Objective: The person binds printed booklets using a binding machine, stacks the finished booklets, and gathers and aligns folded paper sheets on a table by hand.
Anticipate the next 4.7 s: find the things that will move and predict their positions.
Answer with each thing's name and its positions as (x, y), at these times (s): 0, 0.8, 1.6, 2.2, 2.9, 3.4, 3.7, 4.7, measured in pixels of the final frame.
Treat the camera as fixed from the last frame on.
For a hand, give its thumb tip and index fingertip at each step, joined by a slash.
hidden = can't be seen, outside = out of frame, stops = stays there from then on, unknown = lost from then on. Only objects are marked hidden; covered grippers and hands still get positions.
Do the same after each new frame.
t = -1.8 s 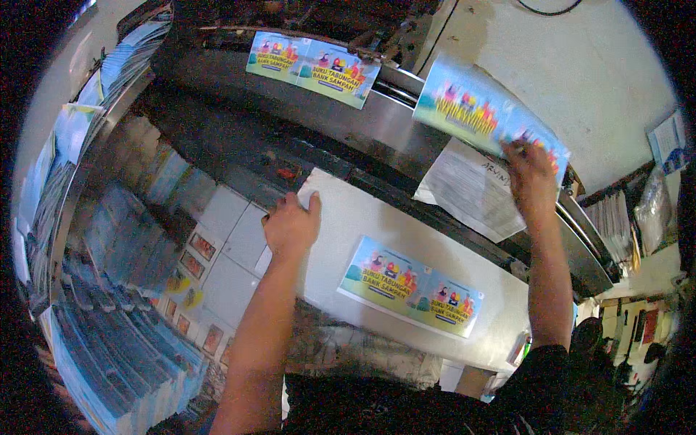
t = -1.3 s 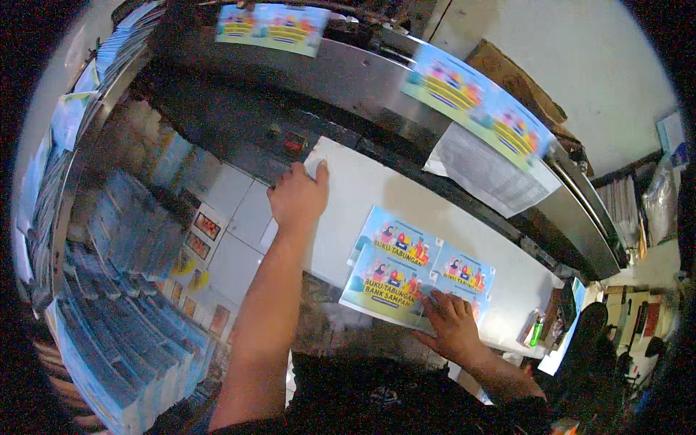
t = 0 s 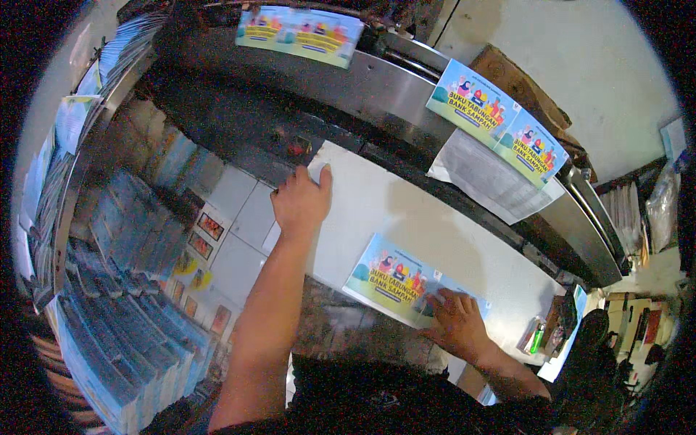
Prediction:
colorful printed booklet: (413, 288) (557, 61) (411, 72) (411, 72) (308, 46) (262, 81) (194, 196) (450, 365)
left hand: (324, 171)/(302, 178) (323, 172)/(302, 179) (329, 176)/(307, 177) (328, 141)/(313, 141) (292, 67)/(299, 70) (256, 112)/(260, 107) (198, 188)/(201, 177) (342, 349)/(351, 323)
right hand: (425, 334)/(434, 297) (580, 145)/(579, 110) (435, 215)/(445, 195) (527, 219)/(527, 205) (450, 296)/(477, 267) (448, 291)/(470, 268) (436, 294)/(470, 261) (507, 333)/(503, 320)

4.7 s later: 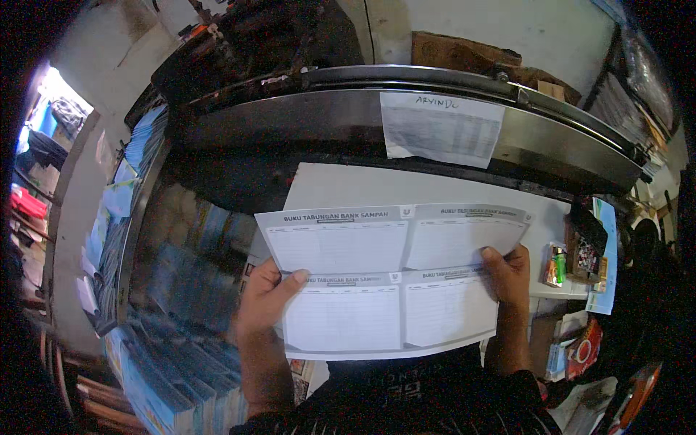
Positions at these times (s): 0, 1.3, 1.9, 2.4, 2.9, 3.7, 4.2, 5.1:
colorful printed booklet: (397, 277) (256, 212) (113, 113) (155, 128) (164, 128) hidden hidden hidden
light blue folded booklet: (121, 199) (121, 199) (121, 199) (118, 196) (102, 134) hidden hidden hidden
stack of blue folded booklets: (146, 139) (146, 139) (146, 139) (146, 139) (146, 139) (139, 158) (118, 174) (130, 170)
small bunch of light blue booklets: hidden hidden hidden hidden hidden (121, 210) (114, 214) (121, 229)
left hand: (302, 275)/(308, 257) (202, 205)/(212, 189) (122, 238)/(134, 246) (136, 219)/(146, 226) (115, 153)/(117, 165) (131, 198)/(119, 212) (120, 200)/(113, 216) (109, 227)/(105, 241)
right hand: (484, 251)/(481, 243) (367, 188)/(371, 187) (132, 106)/(128, 101) (158, 130)/(166, 119) (162, 123)/(174, 119) (157, 148)/(159, 141) (141, 166)/(146, 157) (144, 174)/(151, 160)

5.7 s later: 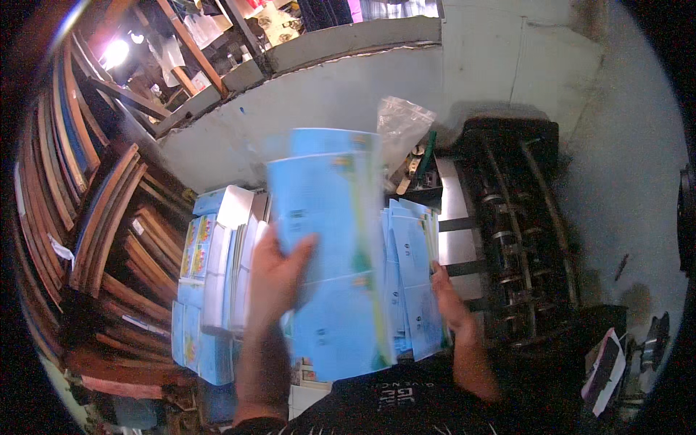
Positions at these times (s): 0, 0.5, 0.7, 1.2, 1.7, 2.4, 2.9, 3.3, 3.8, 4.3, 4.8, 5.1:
stack of blue folded booklets: (413, 281) (402, 281) (404, 281) (422, 279) (397, 281) (422, 278) (386, 282) (340, 279) (346, 280) (368, 278) (395, 331) (396, 339)
light blue folded booklet: hidden (339, 291) (342, 291) (362, 247) hidden hidden hidden hidden hidden hidden hidden hidden
left hand: (313, 237)/(307, 225) (338, 286)/(314, 270) (329, 280)/(318, 276) (327, 234)/(320, 234) (338, 268)/(309, 262) (401, 272)/(389, 259) (347, 286)/(336, 263) (300, 282)/(292, 262) (327, 261)/(321, 266) (358, 251)/(354, 250) (400, 339)/(398, 290) (409, 345)/(401, 307)
right hand: (426, 279)/(434, 264) (413, 289)/(441, 257) (415, 288)/(440, 257) (443, 261)/(442, 256) (428, 279)/(452, 250) (456, 253)/(446, 251) (416, 272)/(433, 256) (364, 272)/(389, 260) (380, 278)/(396, 262) (383, 291)/(412, 258) (465, 363)/(471, 342) (499, 278)/(485, 270)

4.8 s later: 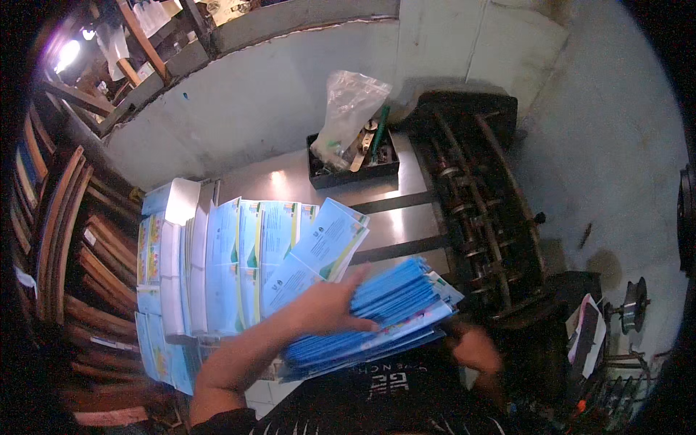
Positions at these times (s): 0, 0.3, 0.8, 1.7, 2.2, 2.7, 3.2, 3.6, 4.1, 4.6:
stack of blue folded booklets: (370, 319) (373, 325) (357, 327) (361, 322) (366, 321) (368, 311) (358, 315) (374, 306) (367, 324) (371, 314)
light blue folded booklet: (315, 257) (315, 257) (345, 257) (348, 279) hidden hidden hidden hidden hidden hidden
left hand: (375, 326)/(365, 273) (386, 331)/(370, 290) (346, 260)/(337, 246) (260, 298)/(284, 280) (255, 312)/(283, 300) (258, 299)/(293, 296) (278, 304)/(304, 301) (273, 310)/(303, 300) (284, 328)/(285, 312) (261, 323)/(275, 301)
right hand: (444, 342)/(447, 320) (472, 253)/(455, 246) (431, 281)/(415, 283) (475, 267)/(440, 269) (483, 283)/(455, 275) (470, 276)/(451, 265) (347, 322)/(370, 265) (305, 348)/(301, 303) (459, 284)/(429, 276) (478, 295)/(449, 275)

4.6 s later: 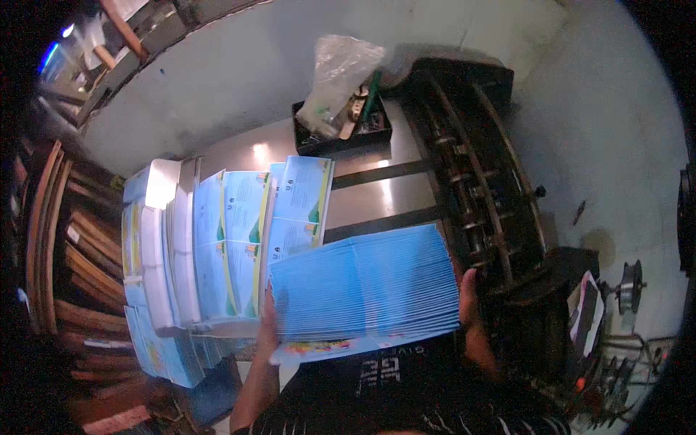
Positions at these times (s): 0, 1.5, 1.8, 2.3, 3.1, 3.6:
stack of blue folded booklets: (364, 291) (367, 297) (374, 307) (376, 303) (372, 301) (370, 303)
left hand: (250, 309)/(263, 284) (247, 269)/(289, 271) (290, 279)/(299, 288) (306, 299)/(304, 287) (312, 302)/(314, 280) (312, 301)/(316, 281)
right hand: (475, 268)/(442, 248) (468, 210)/(435, 222) (436, 234)/(432, 240) (436, 245)/(436, 223) (394, 252)/(393, 234) (392, 243)/(392, 232)

